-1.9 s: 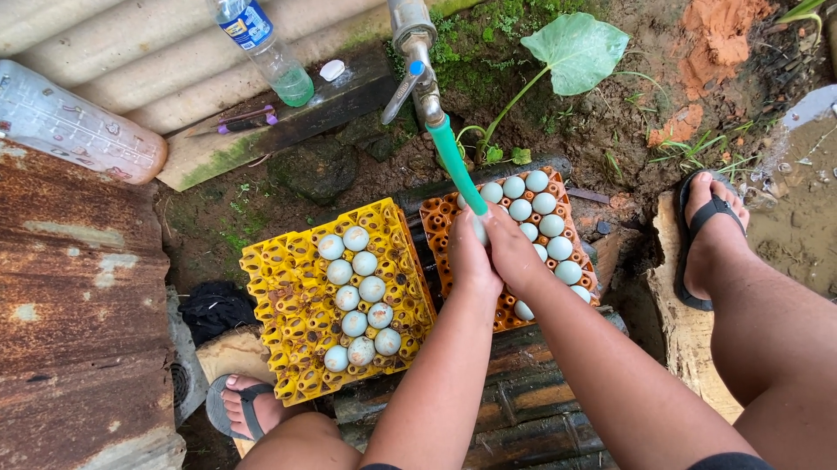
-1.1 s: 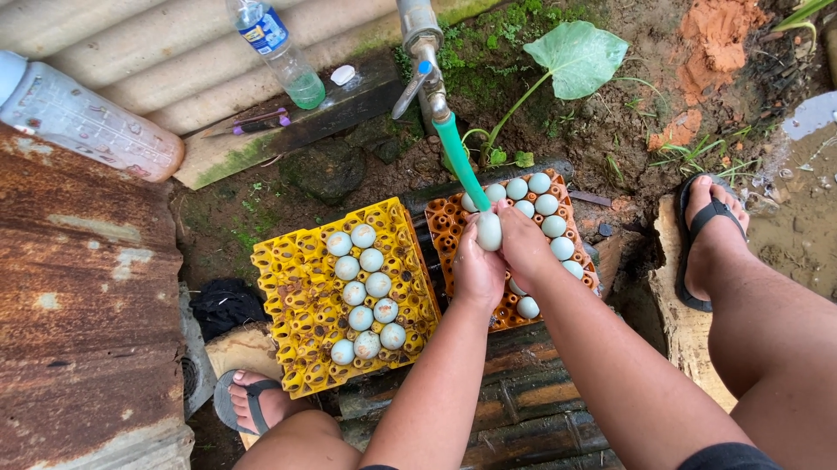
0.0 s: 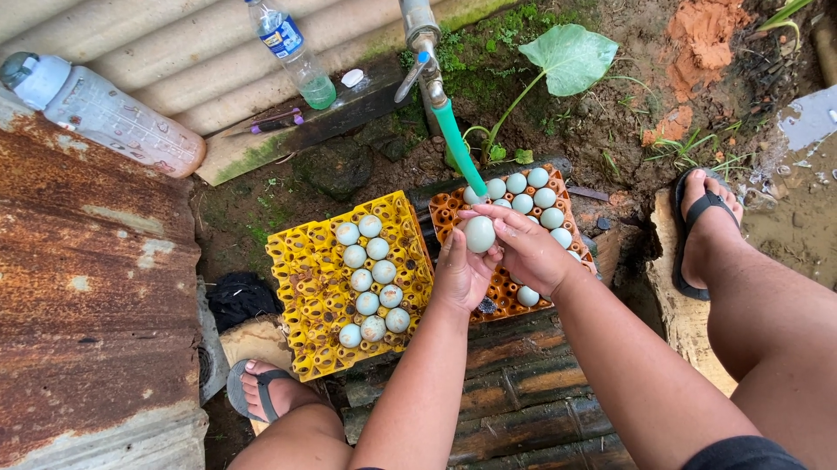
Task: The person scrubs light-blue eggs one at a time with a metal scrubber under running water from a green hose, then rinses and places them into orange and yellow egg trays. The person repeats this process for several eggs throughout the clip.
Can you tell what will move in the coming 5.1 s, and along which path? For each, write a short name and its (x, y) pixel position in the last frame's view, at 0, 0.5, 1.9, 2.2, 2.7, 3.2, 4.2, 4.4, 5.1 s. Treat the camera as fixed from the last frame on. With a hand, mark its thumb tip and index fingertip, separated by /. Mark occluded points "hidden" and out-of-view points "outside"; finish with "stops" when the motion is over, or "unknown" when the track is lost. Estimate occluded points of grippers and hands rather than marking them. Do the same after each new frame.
light-blue egg: (479, 234) (487, 228) (500, 246) (491, 253) (485, 251) (485, 251) (472, 276) stops
left hand: (457, 224)/(477, 220) (474, 206)/(503, 221) (395, 273)/(389, 280) (349, 389)/(335, 378) (366, 379)/(355, 348) (365, 372)/(358, 342) (340, 354)/(338, 319) (344, 350)/(338, 315) (346, 340)/(326, 312)
right hand: (493, 219)/(474, 201) (490, 213)/(479, 206) (504, 259)/(507, 235) (491, 270)/(495, 246) (490, 269)/(487, 247) (491, 272)/(488, 244) (470, 417)/(468, 396) (492, 421)/(489, 400) (496, 403)/(495, 380)

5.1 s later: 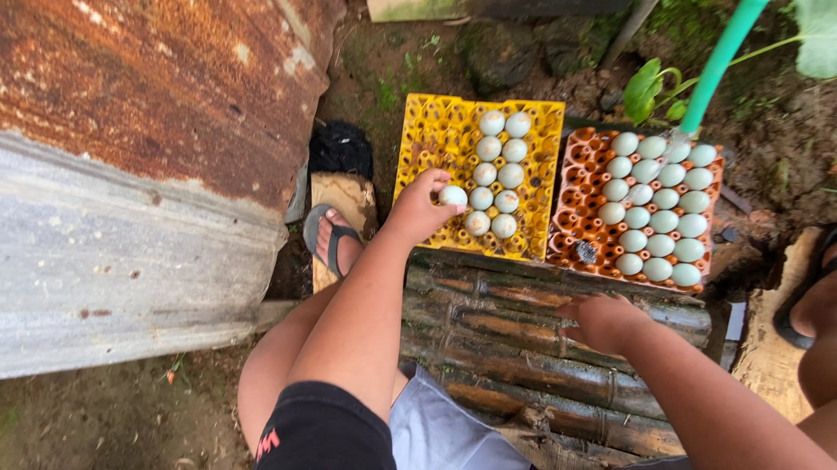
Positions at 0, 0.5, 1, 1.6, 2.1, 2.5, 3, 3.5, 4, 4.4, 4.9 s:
light-blue egg: (452, 198) (601, 189) (649, 175) (646, 175) (644, 175) (656, 159) (656, 162) (656, 164) (654, 165) (665, 161) (623, 157)
left hand: (462, 211)/(449, 179) (603, 179)/(599, 180) (639, 165)/(649, 161) (646, 149)/(652, 154) (630, 146)/(639, 145) (624, 145)/(634, 139) (638, 150)/(641, 137) (625, 122)/(654, 122) (648, 135)/(664, 142) (671, 127)/(685, 132) (627, 134)/(636, 149)
right hand: (560, 330)/(561, 314) (652, 216)/(647, 206) (641, 171)/(655, 152) (663, 138)/(656, 130) (666, 148)/(651, 139) (650, 135)/(663, 118) (663, 143)/(654, 147) (681, 139)/(653, 148) (678, 138)/(651, 157) (681, 137)/(651, 162) (710, 151)/(700, 159)

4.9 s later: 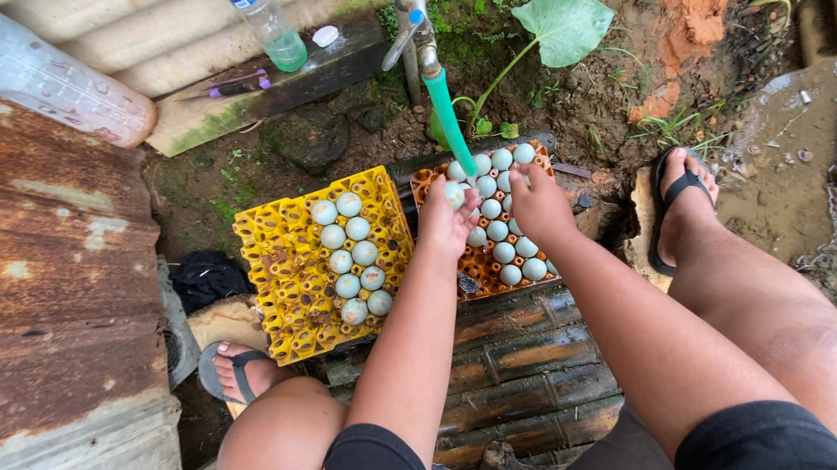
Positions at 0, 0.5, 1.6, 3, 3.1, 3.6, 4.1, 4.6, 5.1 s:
light-blue egg: (452, 195) (439, 224) (459, 218) (452, 261) (451, 262) (444, 269) (437, 276) (439, 264) (437, 271)
metal scrubber: (468, 283) hidden (519, 193) (434, 259) (431, 267) (438, 282) (423, 272) (421, 251) (422, 262)
left hand: (443, 177)/(460, 184) (427, 211)/(439, 207) (439, 201)/(471, 209) (432, 228)/(468, 257) (421, 223)/(458, 254) (424, 231)/(457, 260) (411, 248)/(457, 278) (414, 239)/(456, 263) (413, 241)/(452, 267)
right hand: (509, 172)/(512, 174) (474, 300)/(472, 281) (530, 199)/(519, 171) (453, 257)/(438, 244) (448, 286)/(429, 274) (457, 292)/(438, 275) (438, 272)/(423, 255) (440, 248)/(426, 234) (442, 258)/(422, 245)

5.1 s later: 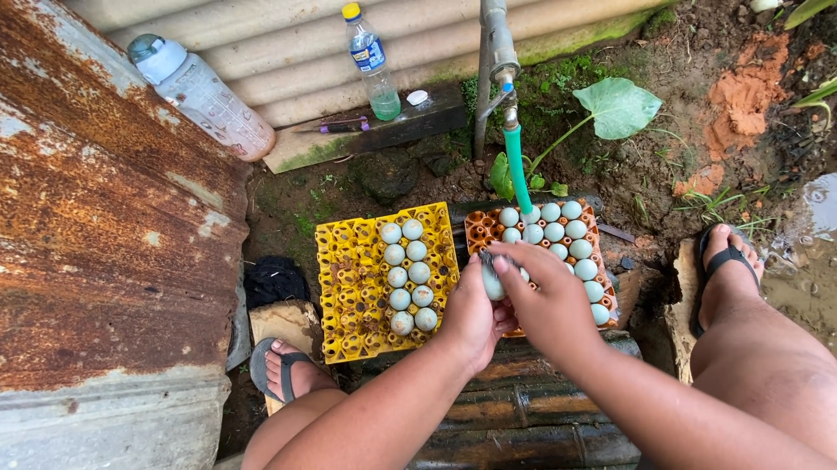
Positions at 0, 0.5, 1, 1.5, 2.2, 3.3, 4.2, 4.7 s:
light-blue egg: (494, 279) (495, 272) (486, 262) (484, 260) (494, 266) (491, 257) (494, 258) (501, 263)
metal scrubber: (492, 258) (502, 255) (500, 266) (497, 267) (505, 249) (506, 260) (509, 261) (517, 258)
left hand: (478, 252)/(508, 278) (482, 250)/(508, 267) (472, 242)/(503, 247) (471, 240)/(494, 261) (482, 238)/(510, 265) (479, 248)/(504, 258) (481, 244)/(505, 258) (486, 244)/(516, 246)
right hand: (503, 265)/(488, 252) (508, 267)/(500, 240) (502, 286)/(496, 249) (498, 285)/(490, 257) (514, 260)/(505, 238) (502, 282)/(502, 248) (511, 282)/(505, 251) (522, 270)/(512, 238)

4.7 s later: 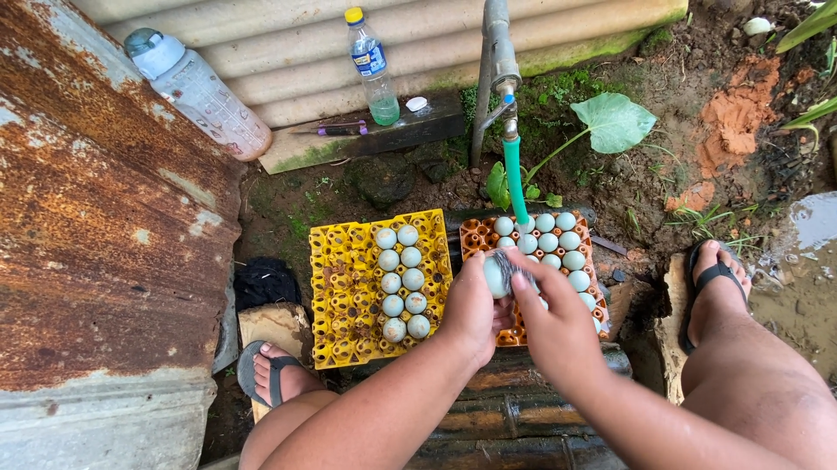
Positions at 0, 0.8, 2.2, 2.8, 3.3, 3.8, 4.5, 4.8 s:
metal scrubber: (513, 272) (504, 255) (506, 273) (497, 275) (502, 272) (492, 270) (504, 256) (508, 254)
left hand: (482, 256)/(511, 259) (486, 254)/(510, 276) (482, 259)/(508, 277) (479, 259)/(509, 278) (482, 258)/(506, 280) (486, 251)/(505, 269) (482, 253)/(509, 273) (480, 253)/(507, 276)
right hand: (517, 283)/(507, 251) (516, 262)/(506, 244) (508, 290)/(506, 256) (501, 297)/(494, 267) (504, 283)/(497, 258) (500, 281)/(492, 262) (511, 262)/(495, 244) (517, 260)/(503, 238)

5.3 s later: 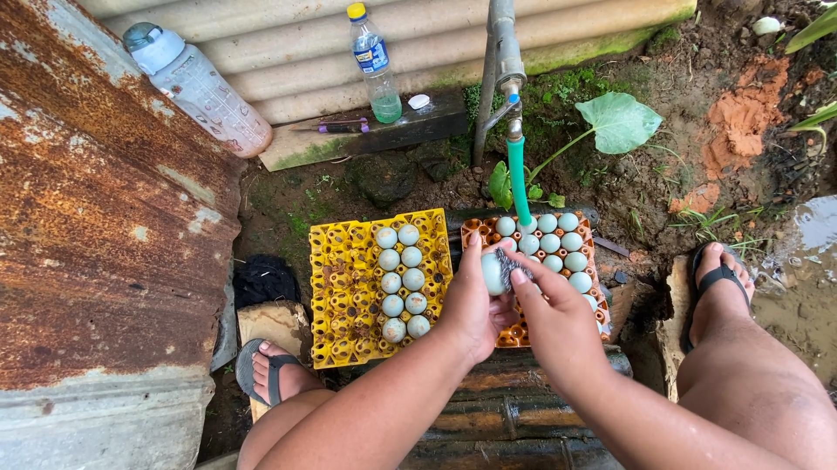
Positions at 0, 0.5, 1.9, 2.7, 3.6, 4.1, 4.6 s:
left hand: (475, 236)/(517, 238) (492, 244)/(509, 277) (484, 248)/(509, 270) (482, 252)/(506, 269) (484, 250)/(512, 270) (487, 254)/(517, 278) (480, 254)/(504, 270)

